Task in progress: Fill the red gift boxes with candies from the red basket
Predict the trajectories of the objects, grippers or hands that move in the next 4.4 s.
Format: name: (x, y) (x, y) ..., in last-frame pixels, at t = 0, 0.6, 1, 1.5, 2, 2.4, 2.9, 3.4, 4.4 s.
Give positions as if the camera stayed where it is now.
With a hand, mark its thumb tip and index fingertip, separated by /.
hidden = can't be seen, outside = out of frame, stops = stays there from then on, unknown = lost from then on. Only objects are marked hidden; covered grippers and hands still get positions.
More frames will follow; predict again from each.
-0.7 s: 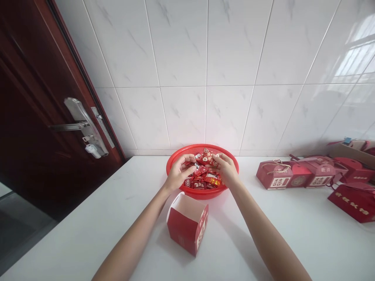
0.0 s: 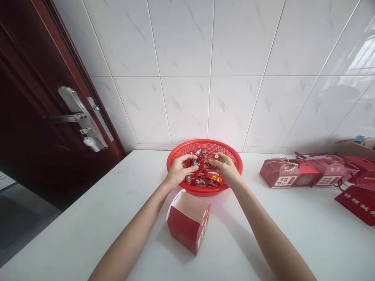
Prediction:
handful of red wrapped candies: (212, 158) (213, 158) (217, 158) (219, 155) (218, 156) (218, 155) (216, 156) (214, 157) (210, 159)
left hand: (200, 167)/(198, 159) (204, 168)/(202, 160) (200, 188)/(202, 181) (207, 163)/(206, 161) (205, 162)/(204, 158) (210, 167)/(205, 165) (209, 160)/(205, 166) (206, 161)/(204, 153) (205, 160)/(207, 151)
right hand: (207, 160)/(211, 157) (205, 161)/(209, 156) (211, 157)/(216, 153) (215, 154)/(218, 151) (214, 155)/(218, 151) (214, 154)/(219, 151) (211, 157)/(215, 154) (210, 155)/(212, 154) (211, 158)/(212, 154)

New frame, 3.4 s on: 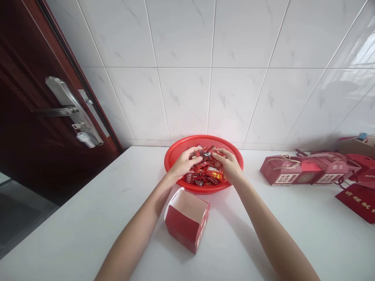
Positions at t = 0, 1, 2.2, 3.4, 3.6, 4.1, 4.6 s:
right hand: (210, 152)/(212, 151) (211, 155)/(212, 151) (206, 158)/(206, 155) stops

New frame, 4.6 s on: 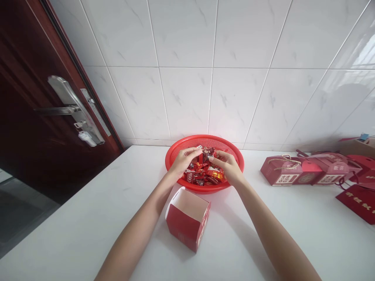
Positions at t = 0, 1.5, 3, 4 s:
left hand: (204, 150)/(204, 153) (206, 152)/(205, 155) (206, 152)/(204, 160) (206, 152)/(201, 161)

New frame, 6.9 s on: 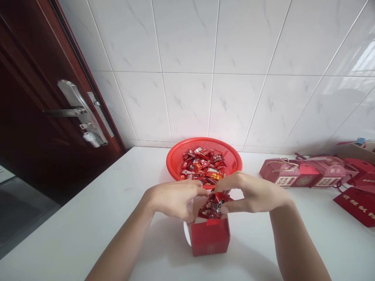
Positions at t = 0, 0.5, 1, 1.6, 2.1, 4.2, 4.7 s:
open red gift box: (208, 229) (215, 228) (219, 227) (216, 227) (215, 227) (214, 219) (218, 217)
handful of red wrapped candies: (214, 207) (218, 215) (222, 210) (213, 229) (211, 230) (211, 218) (217, 214)
left hand: (193, 224)/(204, 211) (206, 233)/(210, 209) (210, 247)/(208, 213) (205, 259)/(211, 215) (204, 257)/(212, 210) (205, 248)/(221, 196) (202, 234)/(222, 199)
right hand: (220, 211)/(224, 210) (221, 217)/(225, 218) (225, 208)/(230, 209) (219, 229)/(209, 230) (217, 228)/(219, 233) (226, 219)/(219, 225) (238, 206)/(225, 210)

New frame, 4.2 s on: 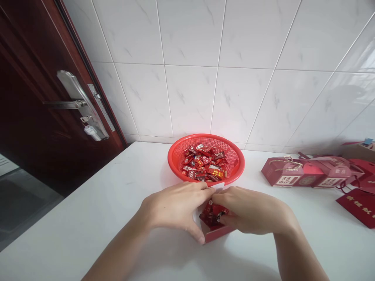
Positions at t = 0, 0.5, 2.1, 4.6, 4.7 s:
open red gift box: (215, 215) (219, 214) (213, 214) hidden (214, 237)
handful of red wrapped candies: (213, 215) (219, 212) (211, 216) (210, 236) (210, 236)
left hand: (206, 245)/(223, 194) (203, 231)/(223, 196) (195, 224)/(202, 209) unknown
right hand: (227, 216)/(220, 222) (241, 203)/(227, 207) (209, 207)/(220, 209) unknown

